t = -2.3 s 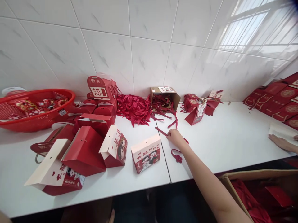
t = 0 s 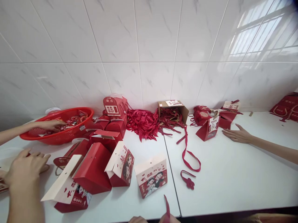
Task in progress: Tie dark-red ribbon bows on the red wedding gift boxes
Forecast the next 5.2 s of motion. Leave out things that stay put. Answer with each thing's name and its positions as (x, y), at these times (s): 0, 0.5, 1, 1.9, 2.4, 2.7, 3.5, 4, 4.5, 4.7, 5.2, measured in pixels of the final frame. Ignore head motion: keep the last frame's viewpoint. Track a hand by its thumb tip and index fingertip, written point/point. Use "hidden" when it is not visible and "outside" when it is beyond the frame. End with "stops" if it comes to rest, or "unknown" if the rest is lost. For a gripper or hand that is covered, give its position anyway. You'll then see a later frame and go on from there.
red and cream gift box with cartoon couple: (152, 177) (152, 177) (152, 177) (153, 176) (154, 183) (158, 190) outside outside (161, 201) (164, 201) (160, 217)
dark-red ribbon strap: (167, 209) (170, 208) outside (189, 211) (169, 202) (173, 188) (169, 213) (173, 220) outside outside outside
left hand: (50, 148)/(62, 140) (56, 160)/(52, 142) outside (146, 177)/(135, 157) (151, 175)/(151, 177) (153, 186)/(154, 184) (160, 212)/(170, 205) (160, 216)/(167, 214) outside/(162, 197) outside/(160, 208) outside
right hand: (236, 121)/(232, 126) (231, 120)/(228, 123) outside (166, 191)/(168, 192) (158, 177)/(156, 179) (157, 184)/(163, 175) outside outside (168, 218)/outside outside outside

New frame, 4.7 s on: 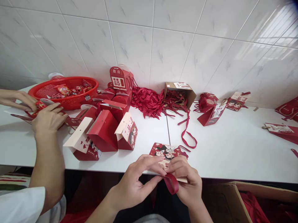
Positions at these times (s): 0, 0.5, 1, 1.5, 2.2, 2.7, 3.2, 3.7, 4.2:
red and cream gift box with cartoon couple: (165, 159) (160, 168) (159, 170) (160, 168) (158, 166) (160, 176) (241, 116) stops
red and cream gift box with cartoon couple: (127, 132) (127, 132) (127, 132) (127, 132) hidden hidden (126, 131) (160, 142) (155, 166)
dark-red ribbon strap: (171, 183) (175, 188) (171, 183) (170, 186) (168, 184) (171, 177) (251, 105) stops
left hand: (158, 178)/(164, 160) (161, 185)/(164, 178) (155, 180)/(166, 174) (155, 179)/(168, 177) (153, 175)/(155, 167) (157, 174)/(153, 158) (125, 134)/(109, 123) (158, 164)/(154, 143) (149, 154)/(148, 151)
right hand: (167, 174)/(173, 181) (163, 183)/(177, 188) (160, 183)/(174, 182) (159, 184)/(172, 183) (159, 181)/(160, 175) (172, 180)/(172, 169) (218, 145)/(228, 138) (167, 151)/(177, 136) (168, 157)/(168, 148)

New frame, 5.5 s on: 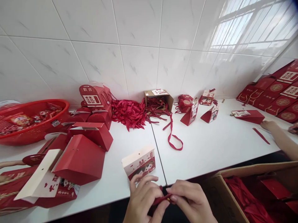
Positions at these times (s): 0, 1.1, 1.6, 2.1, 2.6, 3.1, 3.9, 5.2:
red and cream gift box with cartoon couple: (140, 165) (140, 165) (140, 165) (140, 165) (140, 165) (151, 178) (150, 180) (152, 192)
dark-red ribbon strap with flower end: (162, 199) (150, 207) (147, 208) (145, 213) (152, 204) (154, 179) (150, 179) (142, 185)
left hand: (161, 198)/(162, 200) (157, 202)/(162, 197) (153, 199)/(157, 194) (150, 202)/(152, 201) (131, 176)/(114, 162) (145, 176)/(147, 172) (147, 175)/(148, 175) (139, 182)/(140, 182)
right hand: (170, 197)/(165, 193) (159, 205)/(160, 200) (154, 203)/(156, 199) (154, 203)/(157, 207) (163, 199)/(162, 203) (159, 178)/(156, 180) (156, 176)/(153, 176) (154, 192)/(157, 189)

